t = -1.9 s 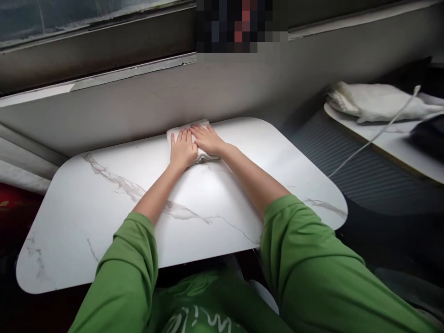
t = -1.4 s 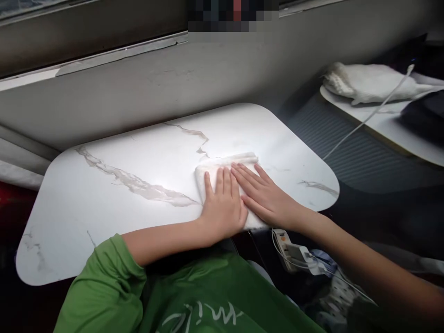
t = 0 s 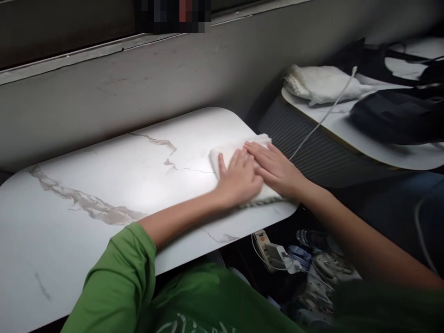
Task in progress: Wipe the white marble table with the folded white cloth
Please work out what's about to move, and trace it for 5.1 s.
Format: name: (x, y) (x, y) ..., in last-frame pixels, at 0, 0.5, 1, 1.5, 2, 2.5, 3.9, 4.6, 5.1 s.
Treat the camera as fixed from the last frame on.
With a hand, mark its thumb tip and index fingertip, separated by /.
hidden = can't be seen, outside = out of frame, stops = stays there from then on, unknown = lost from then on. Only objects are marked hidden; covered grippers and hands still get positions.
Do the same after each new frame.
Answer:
folded white cloth: (247, 171) (224, 129) (245, 220) (176, 143) (169, 172) (148, 204) (75, 178) (50, 278) (34, 192)
left hand: (255, 170)/(253, 152) (227, 131)/(229, 117) (249, 231)/(249, 206) (172, 142)/(175, 130) (166, 175)/(166, 156) (149, 206)/(147, 184) (65, 175)/(68, 163) (40, 275)/(48, 243) (23, 191)/(29, 177)
right hand: (251, 164)/(240, 144) (231, 127)/(225, 113) (253, 223)/(247, 195) (177, 140)/(175, 126) (170, 171)/(167, 152) (151, 200)/(144, 180) (73, 178)/(73, 162) (41, 296)/(37, 258) (34, 194)/(31, 178)

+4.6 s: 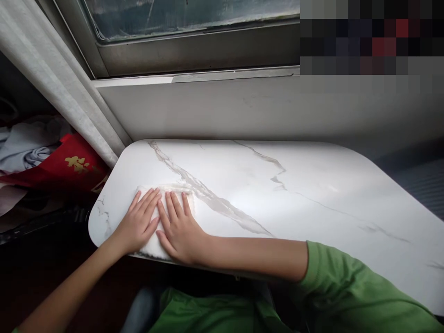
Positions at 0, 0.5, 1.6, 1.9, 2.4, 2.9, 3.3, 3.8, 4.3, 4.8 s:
folded white cloth: (162, 220) (150, 151) (147, 158) (159, 159) (199, 240) (198, 151) (235, 192) (254, 198) (260, 170) (307, 233)
left hand: (156, 214)/(164, 193) (149, 147)/(151, 139) (144, 152)/(148, 143) (155, 154)/(158, 144) (190, 239)/(188, 213) (194, 146)/(196, 137) (241, 192)/(237, 172) (262, 188)/(261, 171) (261, 169)/(259, 153) (321, 246)/(312, 212)
right hand: (157, 230)/(157, 200) (151, 153)/(151, 140) (146, 154)/(149, 142) (157, 155)/(159, 143) (195, 241)/(184, 210) (197, 147)/(195, 136) (240, 190)/(228, 170) (261, 188)/(256, 167) (263, 166)/(258, 150) (316, 230)/(302, 196)

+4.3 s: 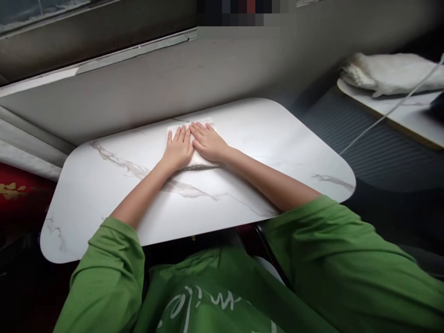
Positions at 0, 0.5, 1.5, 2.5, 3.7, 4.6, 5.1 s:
folded white cloth: (194, 146) (227, 188) (244, 194) (262, 149) (268, 150) (183, 134) (191, 204)
left hand: (191, 145)/(189, 131) (236, 195)/(230, 170) (252, 197)/(243, 170) (273, 153)/(258, 132) (269, 152)/(266, 132) (181, 134)/(178, 124) (197, 214)/(187, 188)
right hand: (193, 143)/(188, 128) (231, 183)/(220, 160) (246, 187)/(233, 165) (266, 143)/(255, 127) (265, 141)/(262, 125) (179, 128)/(179, 119) (191, 206)/(182, 179)

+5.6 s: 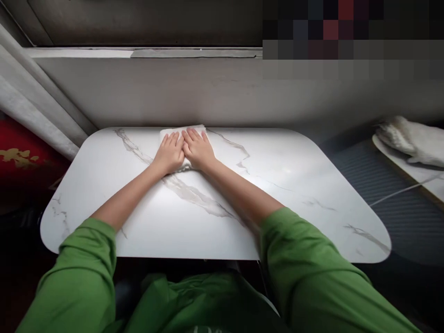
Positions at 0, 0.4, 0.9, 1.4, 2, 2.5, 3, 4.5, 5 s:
folded white cloth: (183, 148) (178, 160) (164, 206) (153, 149) (135, 219) (127, 142) (95, 211) (153, 182) (164, 150)
left hand: (182, 150)/(183, 137) (180, 166)/(178, 149) (163, 203)/(162, 182) (149, 145)/(149, 135) (131, 210)/(131, 189) (122, 136)/(126, 126) (90, 205)/(96, 183) (151, 181)/(154, 162) (162, 148)/(163, 135)
right hand: (185, 145)/(183, 133) (182, 161)/(179, 147) (165, 209)/(163, 184) (152, 148)/(152, 135) (132, 231)/(130, 199) (124, 141)/(123, 131) (87, 230)/(88, 193) (144, 188)/(148, 163) (162, 152)/(164, 136)

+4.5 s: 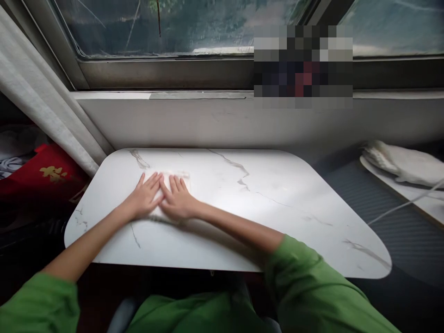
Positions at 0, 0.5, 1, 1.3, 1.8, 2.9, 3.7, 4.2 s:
folded white cloth: (164, 196) (174, 168) (220, 223) (216, 164) (243, 215) (289, 217) (283, 167) (352, 233)
left hand: (163, 195)/(165, 179) (172, 166)/(173, 155) (223, 222)/(221, 200) (217, 164)/(216, 153) (250, 217)/(243, 195) (301, 225)/(289, 201) (286, 170)/(284, 157) (367, 247)/(354, 220)
right hand: (158, 202)/(161, 179) (172, 170)/(173, 156) (221, 231)/(216, 198) (221, 163)/(213, 153) (248, 217)/(238, 192) (298, 218)/(288, 194) (287, 168)/(281, 154) (360, 236)/(351, 208)

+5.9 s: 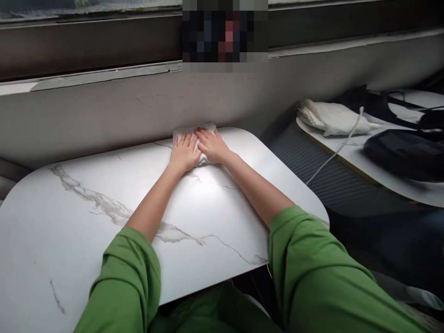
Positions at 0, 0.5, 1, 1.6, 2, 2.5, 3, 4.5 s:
folded white cloth: (196, 145) (205, 221) (167, 181) (155, 205) (139, 248) (100, 172) (96, 235) (23, 265)
left hand: (200, 149)/(197, 136) (212, 235)/(206, 206) (166, 182)/(165, 166) (152, 202)/(151, 181) (134, 248)/(133, 219) (90, 166)/(93, 157) (87, 231)/(91, 208) (11, 265)/(22, 235)
right hand: (200, 144)/(196, 132) (209, 223)/(198, 194) (170, 183)/(165, 166) (155, 207)/(152, 183) (136, 256)/(131, 222) (95, 171)/(96, 156) (89, 239)/(89, 211) (10, 276)/(18, 238)

